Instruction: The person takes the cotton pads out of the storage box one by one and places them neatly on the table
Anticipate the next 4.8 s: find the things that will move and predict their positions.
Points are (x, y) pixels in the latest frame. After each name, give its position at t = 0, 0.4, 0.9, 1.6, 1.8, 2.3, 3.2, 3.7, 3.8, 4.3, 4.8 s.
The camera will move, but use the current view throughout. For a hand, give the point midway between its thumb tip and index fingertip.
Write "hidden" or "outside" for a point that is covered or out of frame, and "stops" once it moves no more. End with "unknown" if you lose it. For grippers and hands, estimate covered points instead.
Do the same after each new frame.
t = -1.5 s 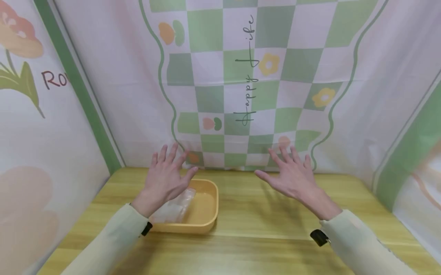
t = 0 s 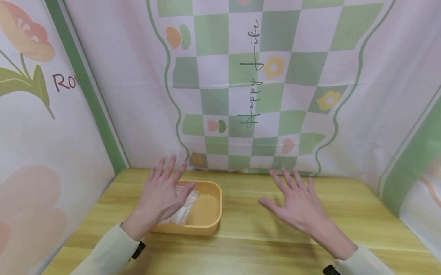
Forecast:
orange plastic storage box: (183, 208) (183, 208) (183, 208) (183, 208) (183, 208) (181, 207) (187, 209) (191, 209) stops
left hand: (200, 173) (197, 179) (192, 188) (169, 196) (160, 198) (154, 205) (160, 209) (163, 207) (164, 206) stops
right hand: (276, 184) (276, 194) (277, 207) (277, 227) (277, 233) (276, 243) (267, 225) (233, 203) (226, 200) (207, 202) (199, 198)

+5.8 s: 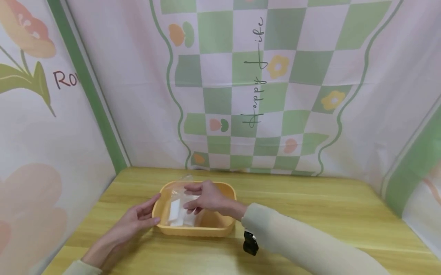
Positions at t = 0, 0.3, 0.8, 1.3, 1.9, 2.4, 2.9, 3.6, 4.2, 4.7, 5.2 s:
cotton pad in clear zip bag: (183, 202) (190, 197) (223, 185) (254, 186) (260, 199) (261, 201) (260, 202) (256, 200) stops
right hand: (193, 196) (201, 191) (233, 173) (265, 174) (275, 193) (274, 199) (275, 200) (273, 202) (244, 189) (216, 197) (208, 205)

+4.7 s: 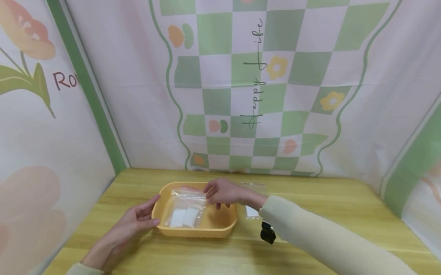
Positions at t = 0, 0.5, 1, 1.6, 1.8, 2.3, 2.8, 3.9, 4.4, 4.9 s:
cotton pad in clear zip bag: (187, 209) (185, 209) (182, 208) (181, 208) (181, 207) (187, 204) (200, 198) (265, 238) (267, 251) (266, 252)
right hand: (216, 198) (208, 206) (199, 203) (193, 207) (194, 204) (200, 196) (215, 189) (283, 227) (286, 244) (284, 247)

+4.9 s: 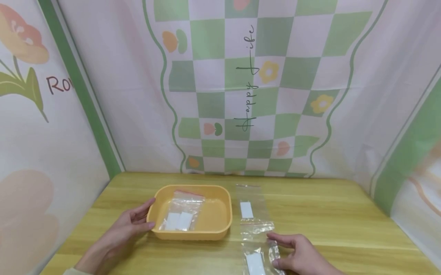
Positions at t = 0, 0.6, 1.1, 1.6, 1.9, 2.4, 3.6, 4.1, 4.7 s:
right hand: (278, 247) (281, 247) (281, 256) (279, 257) (279, 257) (279, 255) (215, 199) (207, 215) (204, 214)

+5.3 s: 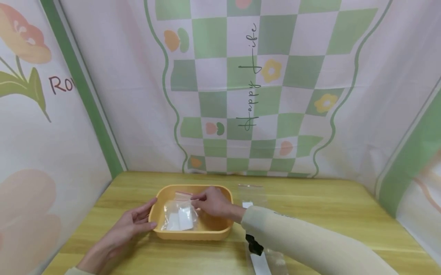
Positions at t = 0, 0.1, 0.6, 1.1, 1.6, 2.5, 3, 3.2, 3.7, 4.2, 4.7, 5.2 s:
cotton pad in clear zip bag: (185, 211) (184, 211) (180, 212) (182, 212) (196, 198) (267, 198) (280, 200) (282, 201) (284, 205) (284, 206) (279, 202) (279, 202)
right hand: (200, 203) (199, 203) (192, 206) (194, 205) (208, 193) (280, 185) (291, 190) (294, 192) (297, 198) (296, 200) (299, 202) (273, 199)

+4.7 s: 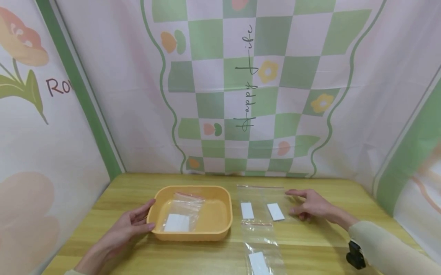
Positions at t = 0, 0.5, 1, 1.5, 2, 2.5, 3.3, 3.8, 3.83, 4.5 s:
right hand: (297, 202) (271, 199) (229, 200) (205, 212) (202, 219) (203, 210) (190, 209) (190, 208) (190, 207) (196, 197)

